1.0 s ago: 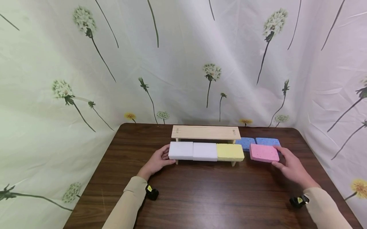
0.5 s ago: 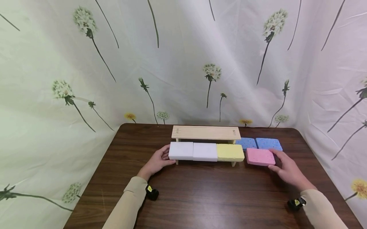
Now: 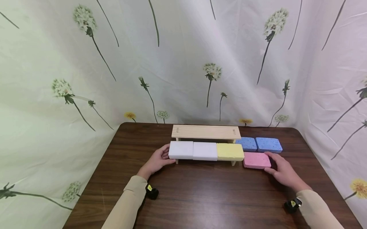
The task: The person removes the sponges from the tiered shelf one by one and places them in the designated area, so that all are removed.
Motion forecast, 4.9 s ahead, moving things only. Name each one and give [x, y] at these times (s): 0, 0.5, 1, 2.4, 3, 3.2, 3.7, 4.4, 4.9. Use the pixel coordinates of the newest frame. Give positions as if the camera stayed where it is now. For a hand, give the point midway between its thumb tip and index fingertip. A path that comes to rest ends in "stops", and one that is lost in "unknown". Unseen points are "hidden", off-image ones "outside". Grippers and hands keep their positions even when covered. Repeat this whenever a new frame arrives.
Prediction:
pink sponge: [257, 160] [254, 161] [253, 160] [249, 158] stops
right hand: [257, 160] [254, 161] [252, 160] [248, 158] [249, 158] [250, 157] [243, 153] [230, 150] [229, 152]

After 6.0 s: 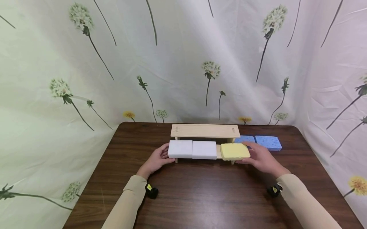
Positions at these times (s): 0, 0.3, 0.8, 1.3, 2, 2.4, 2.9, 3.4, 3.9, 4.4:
yellow sponge: [235, 151] [237, 151] [241, 151] [246, 152] [252, 153] [256, 153] [259, 153] [263, 153] [267, 153] [272, 153]
right hand: [233, 152] [235, 152] [240, 151] [245, 152] [251, 153] [255, 154] [259, 154] [263, 153] [267, 154] [272, 154]

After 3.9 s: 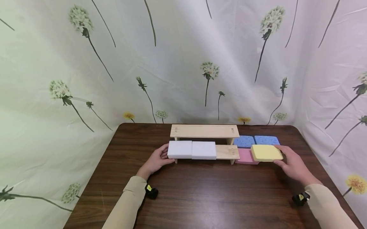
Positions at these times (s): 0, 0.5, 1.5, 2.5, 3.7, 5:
yellow sponge: [267, 153] [272, 153] [273, 156] stops
right hand: [267, 153] [271, 154] [273, 157] [272, 158] [267, 152] [219, 152]

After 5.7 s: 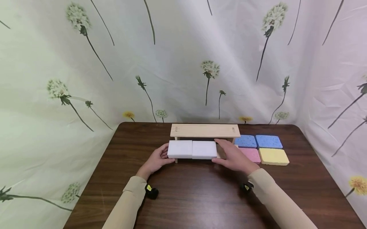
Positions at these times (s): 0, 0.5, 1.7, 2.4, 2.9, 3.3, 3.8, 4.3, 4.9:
white sponge: [204, 149] [204, 150] [212, 152] [223, 154] [230, 156] [237, 158] [242, 160] [246, 162] [250, 166]
right hand: [206, 149] [205, 149] [213, 152] [223, 155] [230, 157] [236, 159] [242, 161] [247, 163] [251, 167]

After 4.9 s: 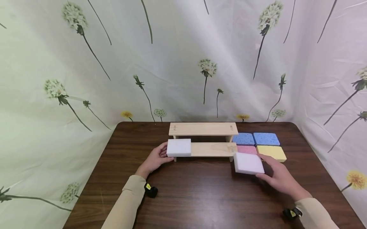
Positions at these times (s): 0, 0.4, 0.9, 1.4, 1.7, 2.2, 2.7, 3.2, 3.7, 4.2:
white sponge: [248, 163] [251, 167] [251, 170] stops
right hand: [249, 164] [251, 167] [250, 169] [250, 169] [251, 169] [250, 169] [251, 168] [252, 167] [243, 161] [230, 157]

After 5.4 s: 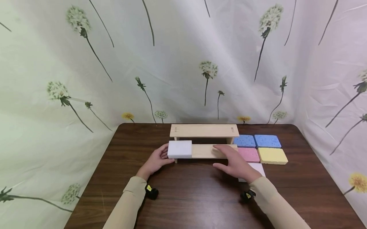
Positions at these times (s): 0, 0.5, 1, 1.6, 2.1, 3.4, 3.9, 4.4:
white sponge: [179, 149] [179, 149] [179, 149] [179, 149] [179, 149] [181, 150] [184, 150] [188, 150]
right hand: [206, 155] [199, 155] [194, 153] [188, 150] [184, 148] [183, 149] [186, 150] [189, 151]

